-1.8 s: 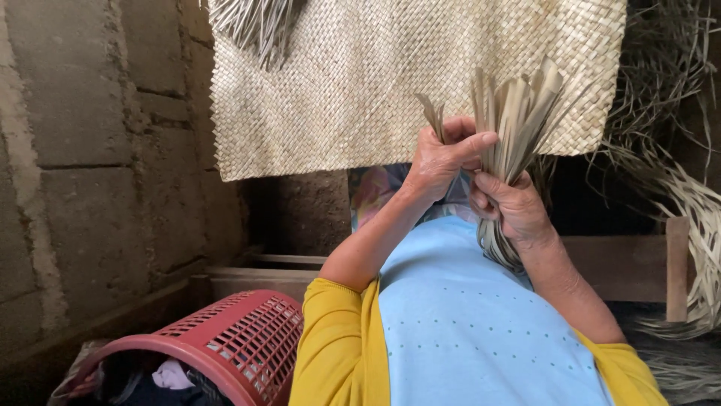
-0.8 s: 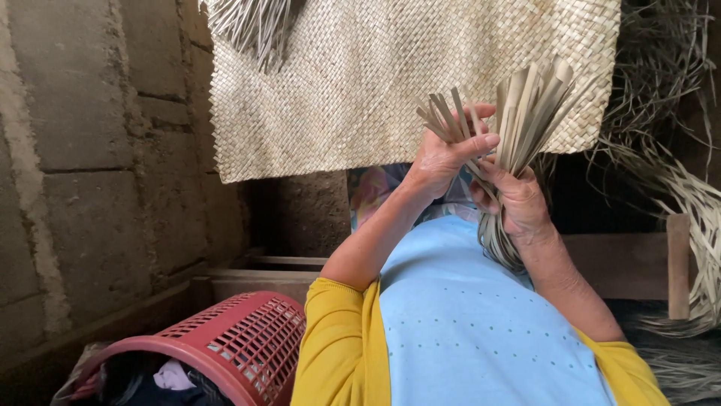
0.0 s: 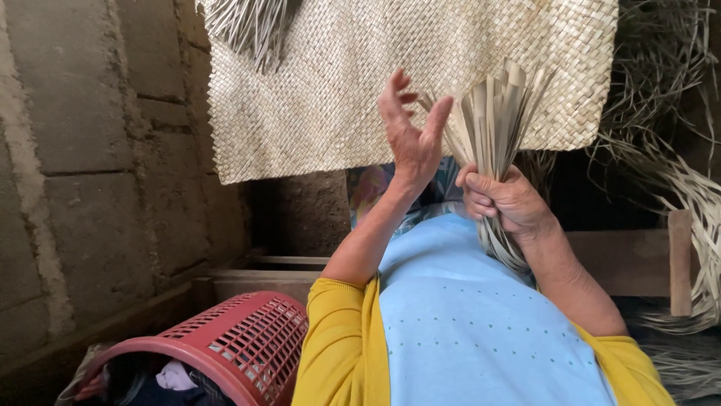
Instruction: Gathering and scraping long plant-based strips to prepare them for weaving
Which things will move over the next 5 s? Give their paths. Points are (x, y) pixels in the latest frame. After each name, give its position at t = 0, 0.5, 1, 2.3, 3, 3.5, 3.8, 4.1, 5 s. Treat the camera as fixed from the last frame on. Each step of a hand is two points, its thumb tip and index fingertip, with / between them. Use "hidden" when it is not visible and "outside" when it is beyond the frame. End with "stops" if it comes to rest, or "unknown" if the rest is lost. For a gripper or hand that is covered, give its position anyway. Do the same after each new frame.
left hand: (449, 101)/(412, 76) (475, 121)/(470, 94) (450, 129)/(444, 130) (473, 158)/(479, 132) (449, 107)/(451, 125) (436, 109)/(429, 96) (476, 130)/(465, 120) (458, 133)/(444, 135) (436, 141)/(446, 133)
right hand: (467, 177)/(459, 184) (455, 175)/(450, 171) (469, 157)/(471, 159) (468, 175)/(468, 184) (476, 172)/(471, 135) (463, 172)/(465, 181) (455, 175)/(461, 188) (448, 173)/(455, 168) (448, 157)/(452, 164)

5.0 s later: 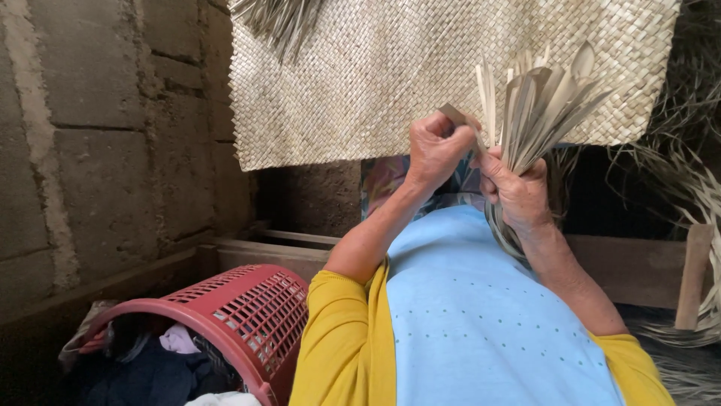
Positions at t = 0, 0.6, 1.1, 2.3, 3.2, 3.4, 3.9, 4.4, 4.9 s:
bundle of dried palm strips: (520, 152) (547, 154) (529, 150) (521, 159) (516, 152) (533, 151) (513, 153) (511, 150) (527, 140)
left hand: (468, 131)/(479, 123) (447, 94)/(452, 86) (484, 128)/(487, 137) (487, 110)/(485, 104) (486, 110)/(491, 101) (474, 110)/(476, 100) (465, 92)/(451, 66) (484, 108)/(485, 106) (481, 119)/(482, 101)
right hand: (479, 148)/(482, 156) (506, 151)/(501, 166) (493, 147)/(495, 152) (483, 192)/(476, 166) (476, 165)/(475, 151) (487, 164)/(492, 128) (475, 174)/(485, 179) (469, 162)/(479, 166) (500, 135)/(491, 140)

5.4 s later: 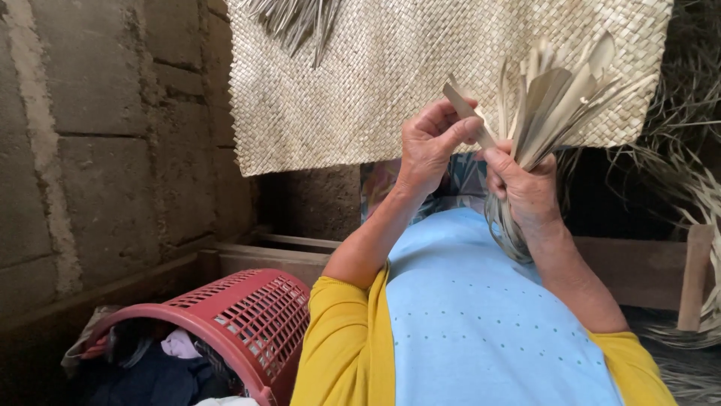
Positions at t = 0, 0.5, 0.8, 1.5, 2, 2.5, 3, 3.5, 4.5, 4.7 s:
bundle of dried palm strips: (526, 150) (521, 153) (529, 171) (532, 154) (544, 158) (529, 159) (509, 156) (521, 151) (534, 152) (528, 155)
left hand: (483, 121)/(476, 105) (471, 134)/(478, 127) (407, 79)/(408, 77) (488, 133)/(489, 138) (425, 91)/(432, 82) (470, 104)/(470, 107) (498, 135)/(500, 102) (484, 126)/(475, 130) (466, 110)/(465, 110) (490, 133)/(484, 137)
right hand: (487, 149)/(491, 149) (479, 149)/(485, 154) (483, 166)/(481, 174) (494, 145)/(498, 152) (497, 157)/(501, 161) (489, 167)/(487, 151) (464, 176)/(478, 177) (484, 146)/(484, 160) (495, 150)/(489, 166) (492, 147)/(488, 162)

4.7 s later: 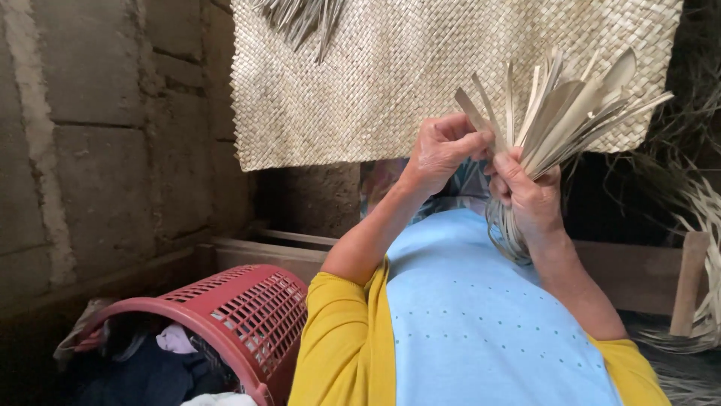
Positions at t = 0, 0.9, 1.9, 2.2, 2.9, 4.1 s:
bundle of dried palm strips: (532, 158) (523, 157) (529, 155) (513, 153) (518, 151) (524, 154)
left hand: (494, 135)/(488, 139) (454, 95)/(462, 89) (477, 103)/(470, 108) (463, 91)/(451, 68) (477, 119)/(479, 115) (480, 115)/(479, 117)
right hand: (495, 149)/(491, 164) (486, 152)/(484, 170) (492, 170)/(491, 151) (466, 165)/(480, 173) (469, 163)/(488, 161) (485, 149)/(492, 155)

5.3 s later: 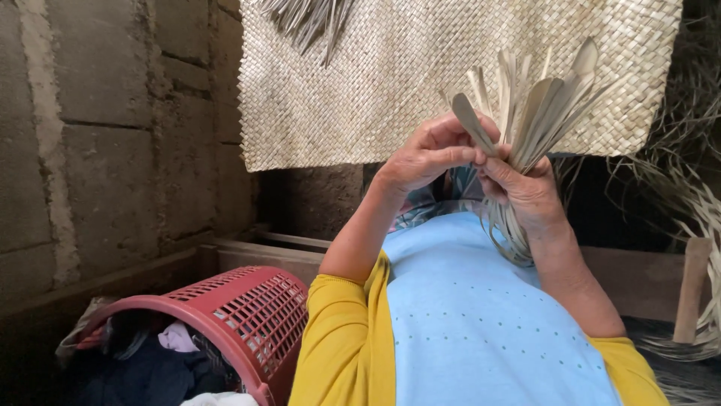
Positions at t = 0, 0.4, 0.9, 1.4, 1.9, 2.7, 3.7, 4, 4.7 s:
bundle of dried palm strips: (520, 155) (520, 153) (517, 153) (534, 156) (535, 150) (517, 155) (519, 156) (510, 157) (523, 148)
left hand: (482, 151)/(497, 123) (483, 126)/(479, 124) (474, 132)/(480, 131) (454, 99)/(457, 94) (487, 128)/(490, 123) (452, 95)/(456, 85) (464, 95)/(443, 74) (514, 128)/(506, 113) (493, 133)/(485, 128)
right hand: (479, 157)/(489, 159) (485, 148)/(486, 158) (483, 146)/(478, 162) (497, 154)/(490, 166) (501, 149)/(493, 163) (477, 151)/(474, 166) (471, 169)/(480, 172) (463, 174)/(473, 172) (490, 145)/(487, 156)

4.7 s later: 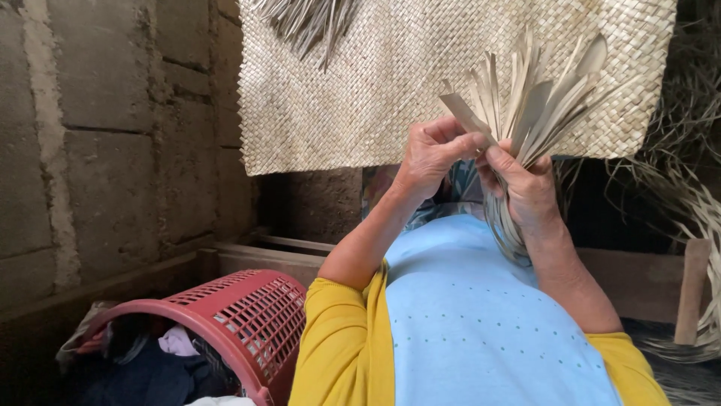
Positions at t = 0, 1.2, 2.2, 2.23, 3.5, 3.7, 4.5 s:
left hand: (490, 134)/(482, 130) (483, 138)/(486, 134) (477, 103)/(481, 101) (472, 101)/(476, 98) (485, 124)/(490, 122) (488, 126)/(485, 112) (479, 135)/(488, 126)
right hand: (488, 146)/(485, 157) (490, 145)/(483, 160) (486, 145)/(490, 139) (485, 147)/(491, 131) (460, 162)/(475, 167) (463, 160)/(483, 164) (490, 139)/(484, 152)

